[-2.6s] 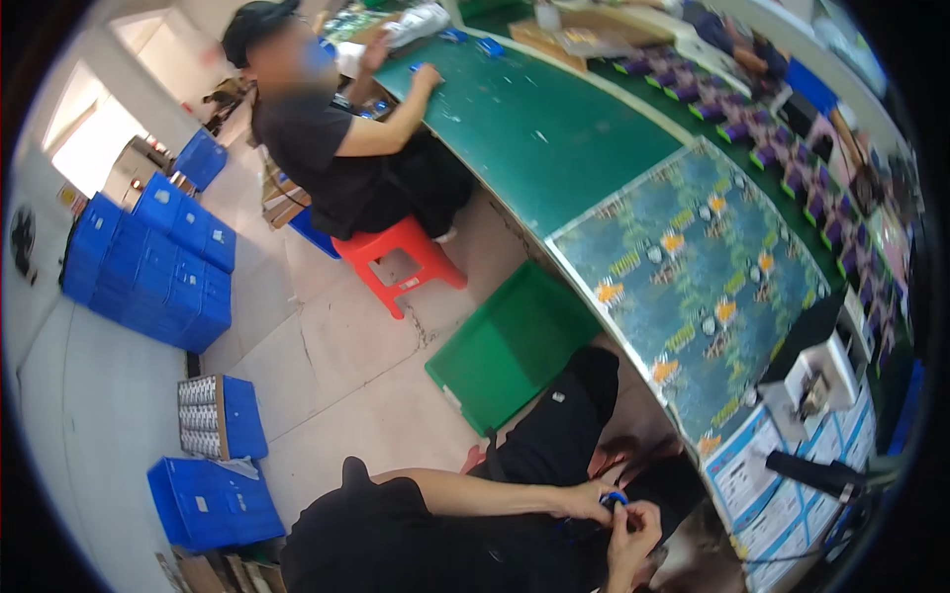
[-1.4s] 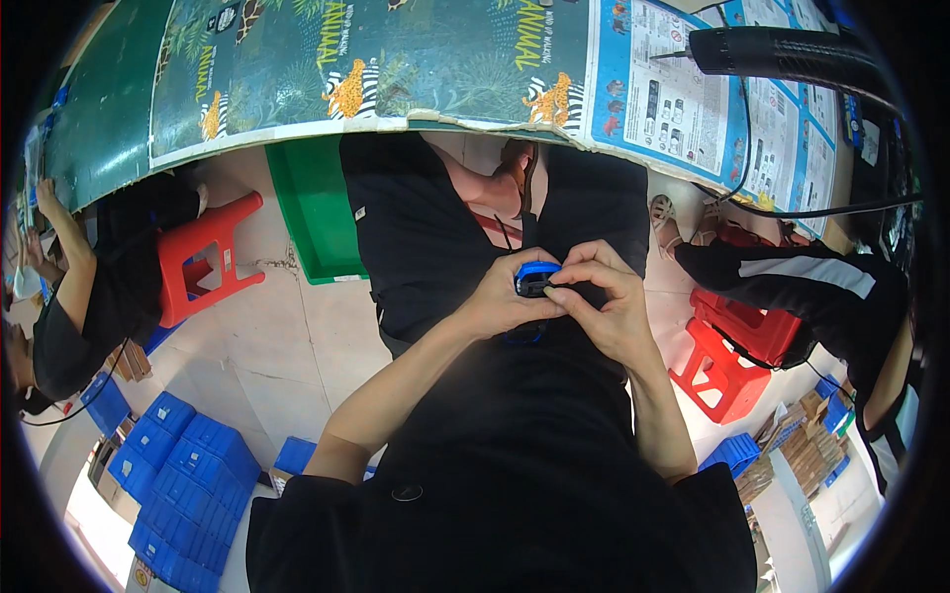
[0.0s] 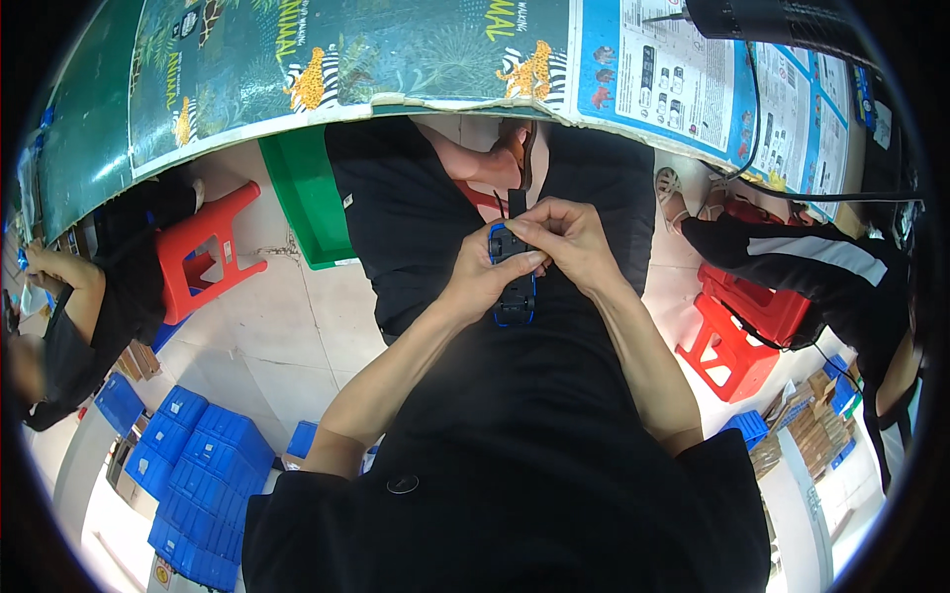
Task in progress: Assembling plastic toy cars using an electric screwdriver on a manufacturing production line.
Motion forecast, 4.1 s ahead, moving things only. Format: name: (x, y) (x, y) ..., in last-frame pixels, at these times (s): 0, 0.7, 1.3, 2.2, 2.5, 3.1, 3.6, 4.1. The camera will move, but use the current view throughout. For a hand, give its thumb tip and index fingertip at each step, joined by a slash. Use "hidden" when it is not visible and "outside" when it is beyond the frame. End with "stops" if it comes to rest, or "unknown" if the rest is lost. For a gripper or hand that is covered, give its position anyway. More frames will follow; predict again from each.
blue toy car with black underside: (514, 274) (509, 276) (504, 273) (512, 274) (510, 274) (515, 209) (524, 39) (519, 37)
left hand: (540, 258)/(539, 243) (529, 267)/(528, 260) (514, 246)/(521, 244) (528, 292)/(526, 272) (522, 272)/(524, 250) (540, 174)/(537, 131) outside outside
right hand: (517, 227)/(518, 231) (503, 228)/(490, 230) (491, 215)/(485, 230) (500, 267)/(493, 259) (505, 244)/(495, 239) (829, 154)/(857, 129) unknown

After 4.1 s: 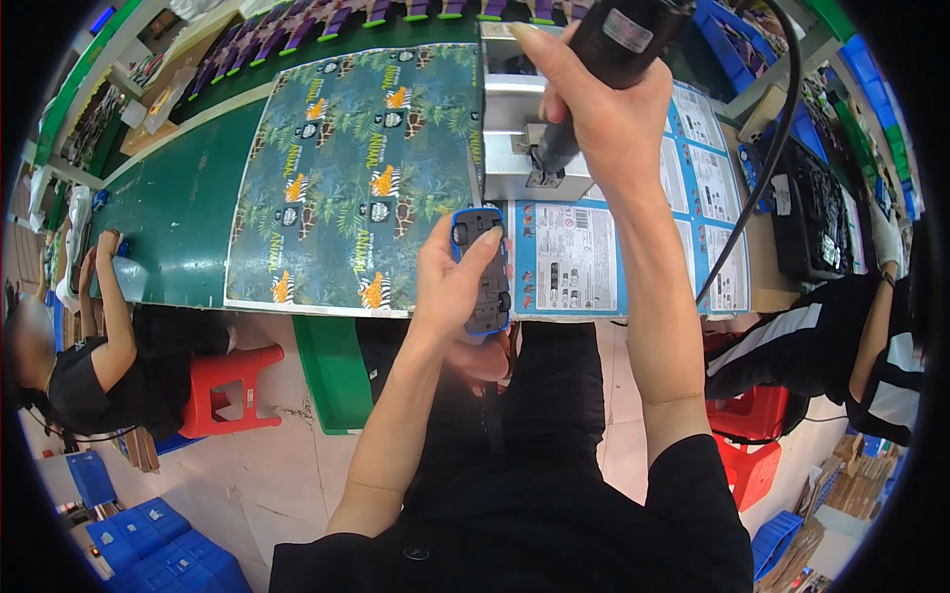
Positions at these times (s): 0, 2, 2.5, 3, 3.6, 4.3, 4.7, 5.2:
blue toy car with black underside: (482, 271) (492, 294) (481, 292) (477, 304) (480, 293) (474, 306) (483, 339) (491, 413)
black electric screwdriver: (606, 62) (633, 186) (628, 180) (589, 175) (575, 135) (667, 212) (702, 84) hidden
left hand: (497, 234)/(494, 226) (515, 255)/(513, 247) (460, 230)/(502, 246) (490, 272)/(492, 243) (500, 265)/(499, 244) (493, 284)/(485, 246) (502, 318)/(494, 280) (455, 373)/(508, 379)
right hand: (527, 46)/(544, 61) (542, 194)/(562, 168) (519, 189)/(553, 145) (483, 205)/(512, 146) (491, 138)/(521, 128) (715, 208)/(688, 187) (760, 57)/(735, 57) (641, 271)/(645, 251)

